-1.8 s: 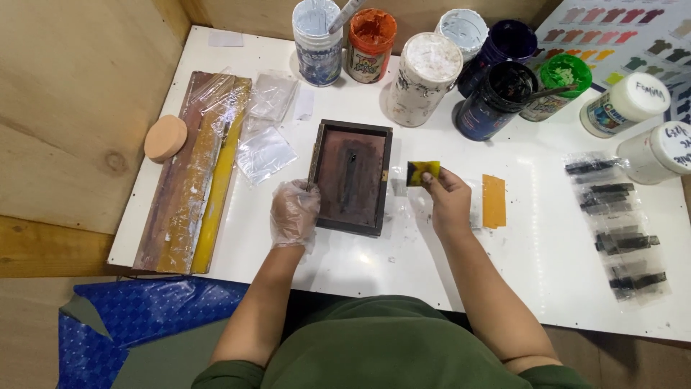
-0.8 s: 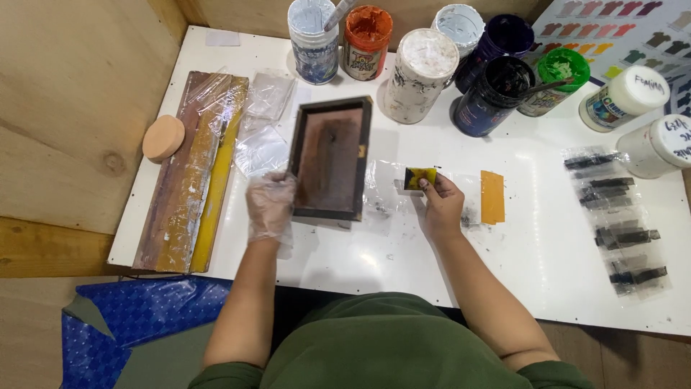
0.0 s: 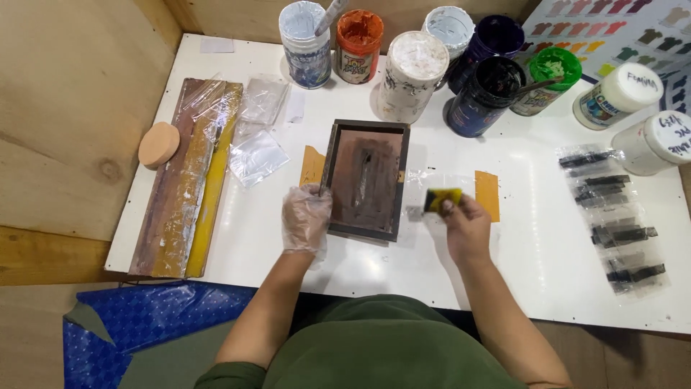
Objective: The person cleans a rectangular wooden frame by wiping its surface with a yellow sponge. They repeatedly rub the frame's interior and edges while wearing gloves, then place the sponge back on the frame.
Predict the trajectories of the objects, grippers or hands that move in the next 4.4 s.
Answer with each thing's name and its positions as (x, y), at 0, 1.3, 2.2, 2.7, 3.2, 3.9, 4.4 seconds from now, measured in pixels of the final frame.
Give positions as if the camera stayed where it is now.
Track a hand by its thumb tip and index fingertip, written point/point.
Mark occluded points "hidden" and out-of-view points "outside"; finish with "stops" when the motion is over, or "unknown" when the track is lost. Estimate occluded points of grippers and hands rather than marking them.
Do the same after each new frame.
dark wooden screen frame: (365, 179) (383, 179) stops
small yellow squeegee sponge: (442, 201) (418, 233) (418, 233) (420, 232) (419, 232) (415, 187) (390, 163)
left hand: (326, 190)/(324, 191) (352, 195)/(343, 191) (352, 194)/(343, 191) (353, 195)/(344, 190) (353, 196)/(345, 191) (349, 198)/(342, 195) (350, 197)/(341, 199)
right hand: (444, 204)/(446, 193) (420, 237)/(421, 224) (421, 237)/(423, 224) (423, 235)/(425, 223) (421, 237)/(423, 224) (416, 194)/(420, 182) (399, 165)/(393, 160)

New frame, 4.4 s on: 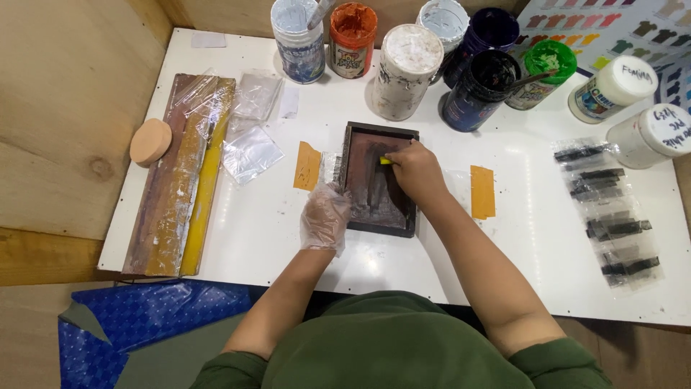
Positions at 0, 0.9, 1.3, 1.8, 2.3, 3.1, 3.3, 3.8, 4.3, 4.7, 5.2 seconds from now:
small yellow squeegee sponge: (385, 161) (378, 211) (385, 173) (375, 207) (374, 198) (371, 214) (370, 196) (371, 205) (368, 210) (363, 217) (372, 191)
right hand: (395, 163)/(388, 157) (389, 217)/(382, 214) (394, 177)/(389, 172) (386, 213)/(378, 211) (383, 195)/(378, 194) (382, 219)/(374, 212) (381, 202)/(374, 198) (382, 212)/(377, 209) (375, 214)/(370, 212) (371, 218)/(369, 219) (383, 198)/(379, 196)

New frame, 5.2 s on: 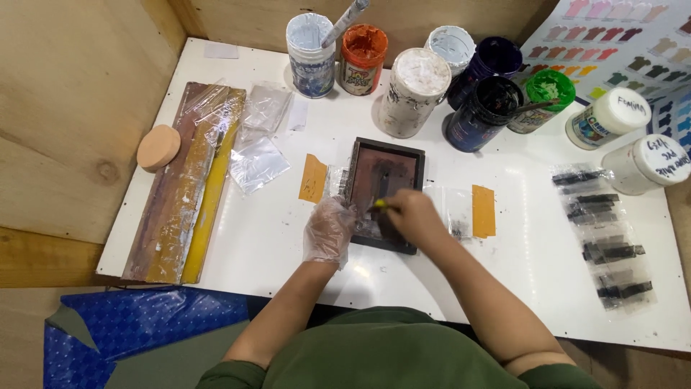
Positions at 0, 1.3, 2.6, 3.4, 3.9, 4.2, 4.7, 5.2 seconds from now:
dark wooden screen frame: (385, 194) (384, 196) (386, 194) (386, 196) (385, 195) (381, 192) (353, 158) (359, 167)
small yellow squeegee sponge: (379, 204) (370, 170) (379, 214) (450, 179) (451, 188) (449, 190) (449, 190) (454, 194)
left hand: (354, 209)/(350, 211) (348, 209)/(342, 215) (352, 208)/(347, 209) (353, 209)/(344, 210) (353, 206)/(344, 209) (349, 203)/(343, 203) (315, 181)/(314, 181) (319, 184)/(317, 184)
right hand: (390, 212)/(386, 209) (375, 173)/(371, 167) (389, 222)/(387, 216) (454, 179)/(458, 173) (453, 191)/(457, 184) (449, 189)/(454, 182) (446, 191)/(450, 183) (454, 196)/(458, 190)

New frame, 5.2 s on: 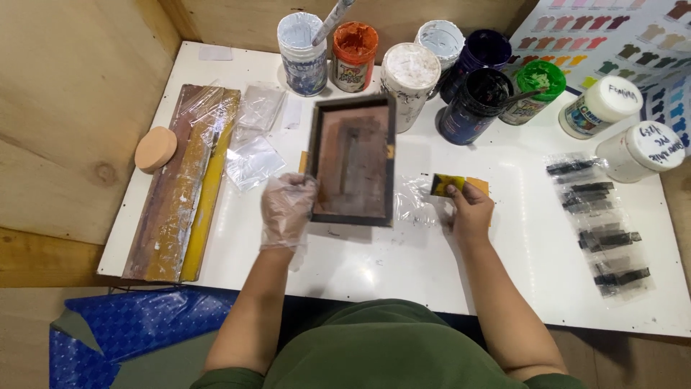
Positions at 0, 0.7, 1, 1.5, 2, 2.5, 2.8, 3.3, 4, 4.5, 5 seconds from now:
dark wooden screen frame: (352, 161) (419, 198) stops
small yellow squeegee sponge: (447, 186) (455, 249) (459, 243) (457, 236) (458, 208) (441, 170) (428, 174) (421, 197) (418, 190) (433, 179) (499, 148)
left hand: (313, 179)/(310, 179) (389, 212)/(383, 211) (392, 213)/(382, 207) (398, 216)/(382, 210) (395, 220)/(383, 219) (431, 255)/(422, 247) (422, 262)/(427, 249) (427, 254)/(428, 246) (426, 248)/(419, 246) (425, 246)/(413, 247) (420, 254)/(409, 259)
right hand: (448, 188)/(451, 181) (456, 254)/(458, 244) (460, 245)/(461, 234) (454, 240)/(457, 229) (460, 214)/(467, 204) (442, 172)/(442, 164) (434, 178)/(434, 175) (428, 199)/(426, 200) (427, 193)/(425, 192) (443, 183)/(441, 179) (498, 152)/(508, 149)

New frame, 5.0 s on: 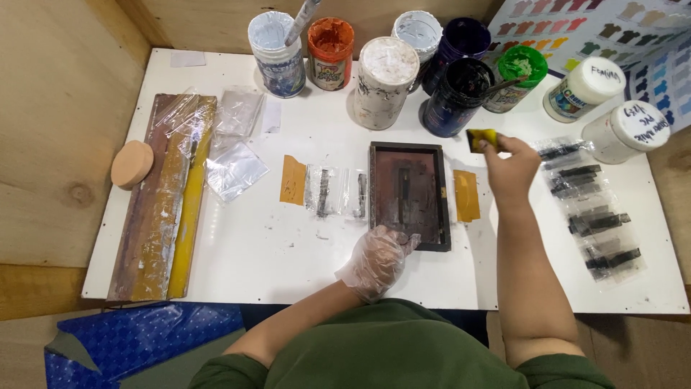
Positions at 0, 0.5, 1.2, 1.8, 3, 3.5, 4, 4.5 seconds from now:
small yellow squeegee sponge: (482, 139) (434, 176) (405, 211) (412, 209) (407, 165) (410, 177) (415, 205) (408, 210)
left hand: (410, 252)/(400, 257) (406, 260)/(405, 259) (411, 250)/(404, 251) (412, 245)/(398, 251) (406, 249)/(399, 245) (406, 252)/(404, 242) (409, 252)/(408, 241) (408, 254)/(402, 242)
right hand: (481, 144)/(491, 140) (436, 181)/(439, 172) (414, 213)/(411, 214) (423, 215)/(418, 208) (415, 171)/(413, 163) (415, 180)/(411, 172) (420, 208)/(417, 200) (420, 216)/(416, 212)

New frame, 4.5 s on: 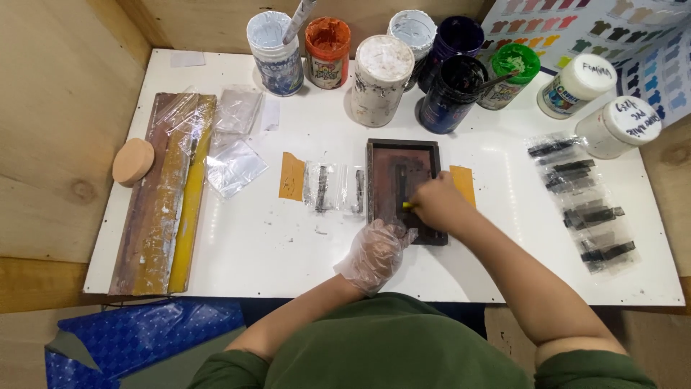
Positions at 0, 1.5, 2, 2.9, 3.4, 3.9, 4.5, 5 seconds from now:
small yellow squeegee sponge: (407, 205) (416, 217) (416, 215) (411, 181) (414, 161) (396, 160) (393, 152) (395, 185)
left hand: (408, 248)/(402, 237) (407, 239)/(401, 234) (408, 242)/(400, 237) (412, 246)/(399, 244) (418, 253)/(402, 251) (417, 243)/(393, 250) (420, 235)/(394, 235) (421, 235)/(396, 236)
right hand: (419, 211)/(415, 207) (424, 220)/(420, 220) (425, 217)/(420, 218) (420, 182)/(418, 181) (421, 161)/(418, 153) (397, 156)/(393, 151) (395, 150)/(391, 145) (397, 184)/(389, 180)

